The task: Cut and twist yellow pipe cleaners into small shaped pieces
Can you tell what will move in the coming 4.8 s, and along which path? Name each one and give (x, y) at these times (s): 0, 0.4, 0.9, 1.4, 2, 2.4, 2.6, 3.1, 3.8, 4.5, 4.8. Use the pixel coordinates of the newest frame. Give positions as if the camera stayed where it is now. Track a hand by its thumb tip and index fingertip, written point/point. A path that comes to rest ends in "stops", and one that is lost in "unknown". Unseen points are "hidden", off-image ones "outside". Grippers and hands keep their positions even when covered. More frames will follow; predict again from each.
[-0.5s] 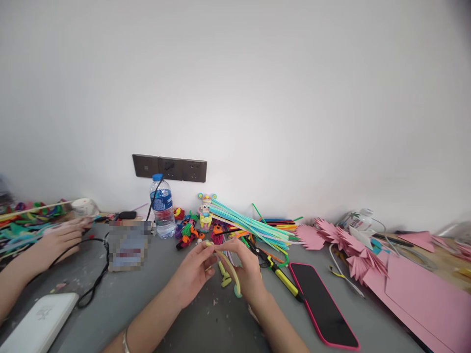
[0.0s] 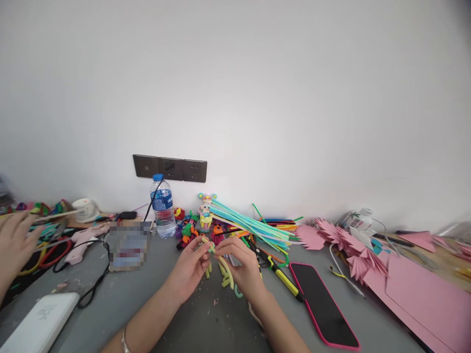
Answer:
short folded yellow pipe cleaner: (224, 263) (229, 247) (227, 246) (227, 246) (227, 254) (219, 261) (221, 253) (222, 259) (222, 254) (224, 249) (224, 245)
left hand: (211, 242)/(206, 242) (223, 260)/(203, 258) (223, 261)/(218, 265) (219, 258)/(218, 265) (218, 247)/(221, 250) (216, 248)/(217, 250) (212, 246)/(214, 249) (224, 265)/(222, 275) (222, 261)/(222, 270) (216, 254)/(220, 258) (219, 247)/(219, 248)
right hand: (218, 255)/(215, 258) (221, 257)/(222, 263) (221, 259)/(222, 257) (219, 253)/(221, 255) (227, 247)/(222, 250) (219, 252)/(214, 259) (220, 254)/(212, 255) (223, 257)/(225, 260) (219, 254)/(222, 253) (222, 248)/(224, 256) (226, 244)/(225, 250)

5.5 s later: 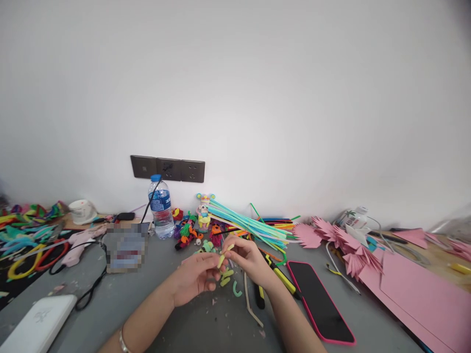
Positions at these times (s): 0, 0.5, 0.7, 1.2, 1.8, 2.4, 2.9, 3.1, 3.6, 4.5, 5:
left hand: (222, 257)/(226, 265) (223, 260)/(222, 258) (218, 252)/(214, 255) (213, 245)/(208, 248) (217, 248)/(211, 255) (225, 269)/(209, 264) (216, 251)/(207, 256) (215, 251)/(213, 250) (217, 254)/(209, 257) (225, 268)/(217, 265) (217, 253)/(217, 255)
right hand: (226, 251)/(223, 256) (224, 249)/(220, 254) (225, 247)/(222, 251) (219, 255)/(221, 258) (220, 253)/(221, 254) (222, 261)/(224, 262) (215, 259)/(217, 261) (217, 262)/(220, 264) (218, 256)/(221, 256) (220, 258)/(226, 256) (219, 250)/(226, 249)

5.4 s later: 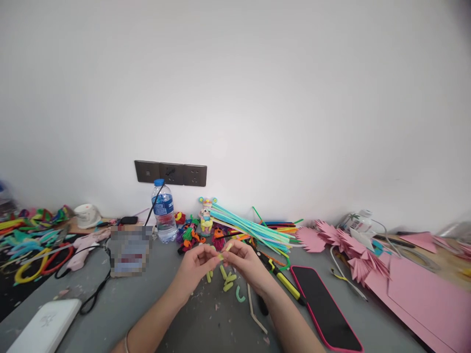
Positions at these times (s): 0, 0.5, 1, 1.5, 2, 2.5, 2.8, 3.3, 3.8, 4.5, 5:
short folded yellow pipe cleaner: (223, 252) (223, 250) (226, 251) (224, 253) (223, 256) (218, 255) (214, 255) (209, 250) (214, 255) (214, 257) (205, 250)
left hand: (222, 256)/(218, 260) (218, 259)/(219, 260) (216, 259)/(218, 261) (222, 256)/(222, 267) (224, 266)/(223, 271) (220, 257)/(217, 265) (217, 254)/(214, 259) (211, 249)/(211, 246) (215, 251)/(211, 256) (213, 256)/(213, 260) (207, 249)/(208, 253)
right hand: (222, 253)/(225, 258) (219, 254)/(226, 264) (220, 254)/(227, 264) (224, 254)/(226, 256) (221, 260)/(222, 265) (221, 252)/(223, 259) (220, 257)/(224, 267) (213, 263)/(211, 262) (219, 254)/(218, 259) (220, 253)/(220, 261) (223, 259)/(221, 262)

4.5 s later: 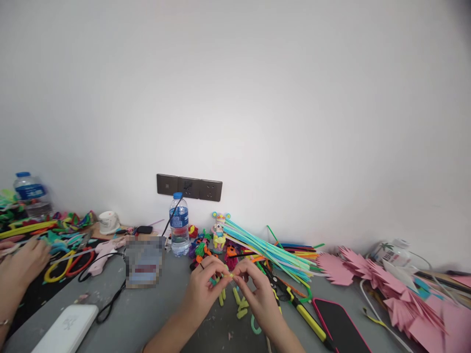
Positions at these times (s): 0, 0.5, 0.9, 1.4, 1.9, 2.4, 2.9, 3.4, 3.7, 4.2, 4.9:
short folded yellow pipe cleaner: (230, 276) (220, 268) (230, 281) (234, 290) (237, 306) stops
bundle of blue and yellow pipe cleaners: (266, 249) (266, 249) (266, 249) (266, 249) (267, 242) (276, 244) (279, 245) (280, 250) (279, 251) stops
left hand: (229, 275)/(228, 279) (223, 267)/(223, 271) (231, 280)/(232, 286) (233, 291)/(236, 290) (238, 300)/(238, 296) (230, 253)/(232, 249) (253, 228)/(248, 229) (255, 233)/(254, 233) (254, 232)/(252, 229) (249, 238)/(249, 239) (240, 246)/(241, 236)
right hand: (236, 272)/(235, 281) (238, 279)/(236, 283) (246, 274)/(244, 280) (259, 259)/(254, 255) (256, 257)/(251, 249) (274, 254)/(269, 246) (284, 252)/(276, 249) (282, 253)/(276, 253) (280, 255)/(275, 254) stops

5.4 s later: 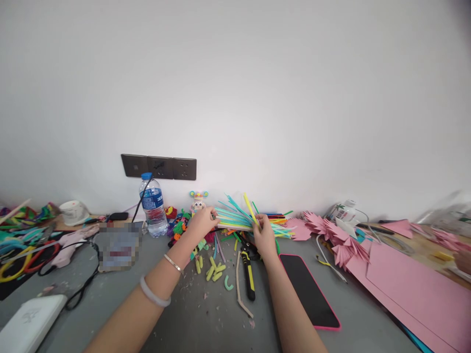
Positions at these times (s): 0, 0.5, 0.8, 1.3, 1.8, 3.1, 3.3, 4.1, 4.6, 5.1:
short folded yellow pipe cleaner: (210, 273) (210, 273) (210, 273) (210, 273) (210, 273) (210, 268) (210, 268) (205, 246) stops
long pale yellow pipe cleaner: hidden hidden hidden (239, 216) (190, 141) (250, 221) (254, 228) (252, 231) (254, 231) (258, 232)
left hand: (218, 220)/(217, 218) (220, 216)/(220, 214) (220, 217)/(220, 216) (216, 211)/(217, 215) (164, 190)/(161, 197) (212, 275)/(208, 275) (208, 266)/(207, 268) (202, 248)/(202, 242) stops
right hand: (255, 222)/(254, 219) (254, 223)/(253, 220) (255, 223)/(252, 219) (254, 226)/(249, 221) (252, 230)/(247, 220) (224, 228)/(227, 233) (223, 230)/(221, 234) (213, 239)/(218, 241) (208, 241)/(213, 242) (208, 240)/(214, 241)

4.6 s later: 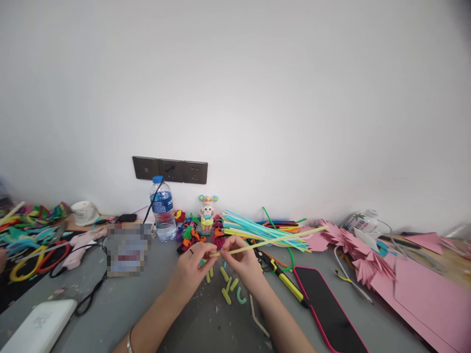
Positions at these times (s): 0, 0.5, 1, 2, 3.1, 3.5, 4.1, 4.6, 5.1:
short folded yellow pipe cleaner: (216, 254) (216, 255) (218, 253) (215, 251) (214, 284) stops
long pale yellow pipe cleaner: (271, 241) (275, 242) (278, 245) (281, 246) (287, 268) (261, 242) (237, 243) (255, 236) (280, 246)
left hand: (214, 255)/(215, 251) (216, 255)/(214, 253) (215, 255)/(213, 253) (220, 257)/(209, 258) (222, 255)/(217, 261) (222, 256)/(214, 265) (230, 284)/(225, 291) (219, 260)/(220, 265) (217, 257)/(218, 262)
right hand: (221, 250)/(225, 250) (222, 249)/(227, 250) (221, 250)/(227, 252) (226, 263)/(226, 263) (224, 260)/(228, 262) (227, 256)/(227, 255) (226, 272)/(228, 268) (225, 254)/(232, 255) (226, 254)/(233, 255)

